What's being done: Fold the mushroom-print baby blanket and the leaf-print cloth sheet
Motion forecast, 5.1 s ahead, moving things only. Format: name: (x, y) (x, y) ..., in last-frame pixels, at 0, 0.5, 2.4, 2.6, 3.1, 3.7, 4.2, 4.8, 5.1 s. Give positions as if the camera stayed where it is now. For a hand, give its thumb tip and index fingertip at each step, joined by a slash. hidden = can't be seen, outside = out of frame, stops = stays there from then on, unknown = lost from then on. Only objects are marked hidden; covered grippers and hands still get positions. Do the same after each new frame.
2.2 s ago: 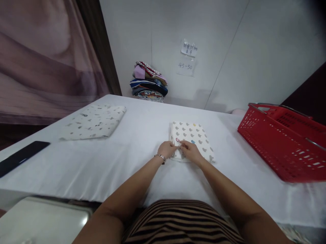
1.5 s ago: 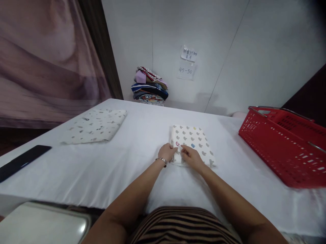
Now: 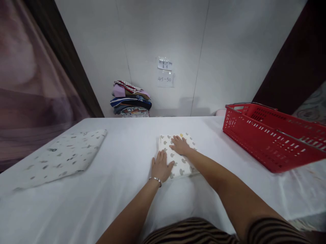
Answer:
mushroom-print baby blanket: (178, 155) (180, 155) (177, 160) (177, 160) (177, 162) (176, 156) (169, 134) (171, 160) (171, 160)
left hand: (172, 161)/(167, 152) (171, 160)/(166, 153) (155, 155)/(153, 158) (156, 153)/(154, 158) unknown
right hand: (170, 145)/(170, 138) (190, 143)/(191, 139) (190, 143)/(191, 142) (184, 142)/(186, 141) (181, 138)/(183, 140) (182, 131)/(179, 131) (190, 133)/(188, 124) (200, 168)/(194, 165) (197, 166)/(194, 165)

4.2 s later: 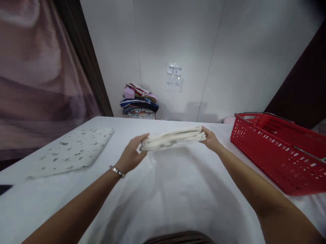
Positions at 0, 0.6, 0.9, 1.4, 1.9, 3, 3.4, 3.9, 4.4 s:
mushroom-print baby blanket: (173, 139) (173, 166) stops
left hand: (146, 150)/(148, 135) (147, 192)/(156, 182) (154, 190)/(156, 181) (157, 186)/(160, 182) (163, 184)/(164, 182) (168, 188)/(169, 188) (165, 177)/(167, 171) (165, 182)/(168, 172) (166, 161)/(163, 153)
right hand: (195, 139)/(193, 130) (203, 178)/(197, 173) (201, 176)/(197, 174) (201, 181)/(195, 178) (199, 179)/(194, 176) (198, 185)/(192, 182) (197, 187)/(194, 187) (172, 167)/(174, 156) (177, 161)/(181, 152)

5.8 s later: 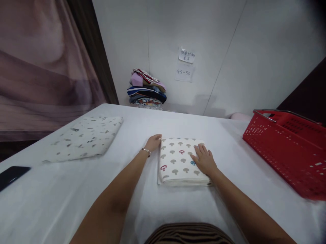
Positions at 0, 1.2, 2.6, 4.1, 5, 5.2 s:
mushroom-print baby blanket: (183, 160) (185, 160) (182, 163) (198, 169) stops
left hand: (162, 140)/(164, 136) (166, 156)/(157, 151) (159, 155)/(156, 148) (183, 168)/(183, 171) (199, 164)/(192, 161) (202, 165)/(195, 162)
right hand: (193, 155)/(195, 147) (205, 157)/(213, 150) (192, 150)/(192, 145) (208, 159)/(208, 159) (205, 162)/(206, 158) (205, 165)/(205, 159)

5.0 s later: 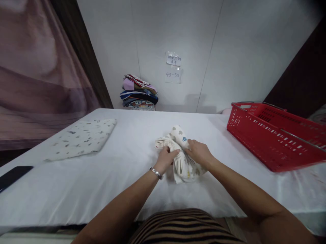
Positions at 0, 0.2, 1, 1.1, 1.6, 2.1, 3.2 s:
mushroom-print baby blanket: (181, 153) (181, 153) (179, 154) (178, 155) (177, 154) (175, 156) (179, 155)
left hand: (180, 150)/(176, 149) (183, 151)/(178, 149) (164, 152)/(162, 155) (161, 151)/(161, 155) (160, 158)/(161, 159) (157, 162)/(160, 162) (159, 151)/(160, 154)
right hand: (187, 149)/(188, 146) (186, 151)/(187, 147) (191, 151)/(194, 149) (190, 150)/(191, 144) (162, 159)/(162, 159) (161, 171)/(158, 166) (194, 145)/(197, 144)

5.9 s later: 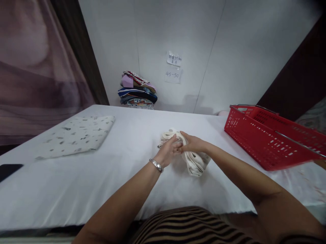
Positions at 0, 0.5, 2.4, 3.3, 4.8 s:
leaf-print cloth sheet: (78, 136) (78, 136) (78, 136) (78, 136) (153, 152)
left hand: (176, 134)/(180, 138) (187, 141)/(187, 145) unknown
right hand: (181, 150)/(181, 131) (195, 147)/(190, 132) (260, 106)/(257, 106) (151, 190)/(139, 187) (175, 150)/(177, 143)

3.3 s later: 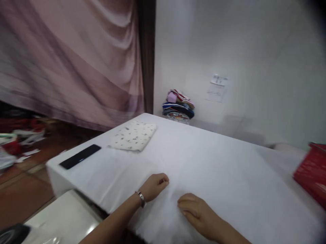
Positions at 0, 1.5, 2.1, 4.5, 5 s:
leaf-print cloth sheet: (134, 136) (189, 172) (194, 180) (216, 181) (204, 148)
left hand: (167, 182)/(168, 186) (196, 224)/(205, 213) (180, 166)/(180, 163) (157, 158)/(156, 155) (170, 109)/(172, 113)
right hand: (184, 220)/(173, 210) (214, 180)/(216, 171) (213, 183)/(216, 173) (316, 215)/(311, 211) (282, 135)/(273, 138)

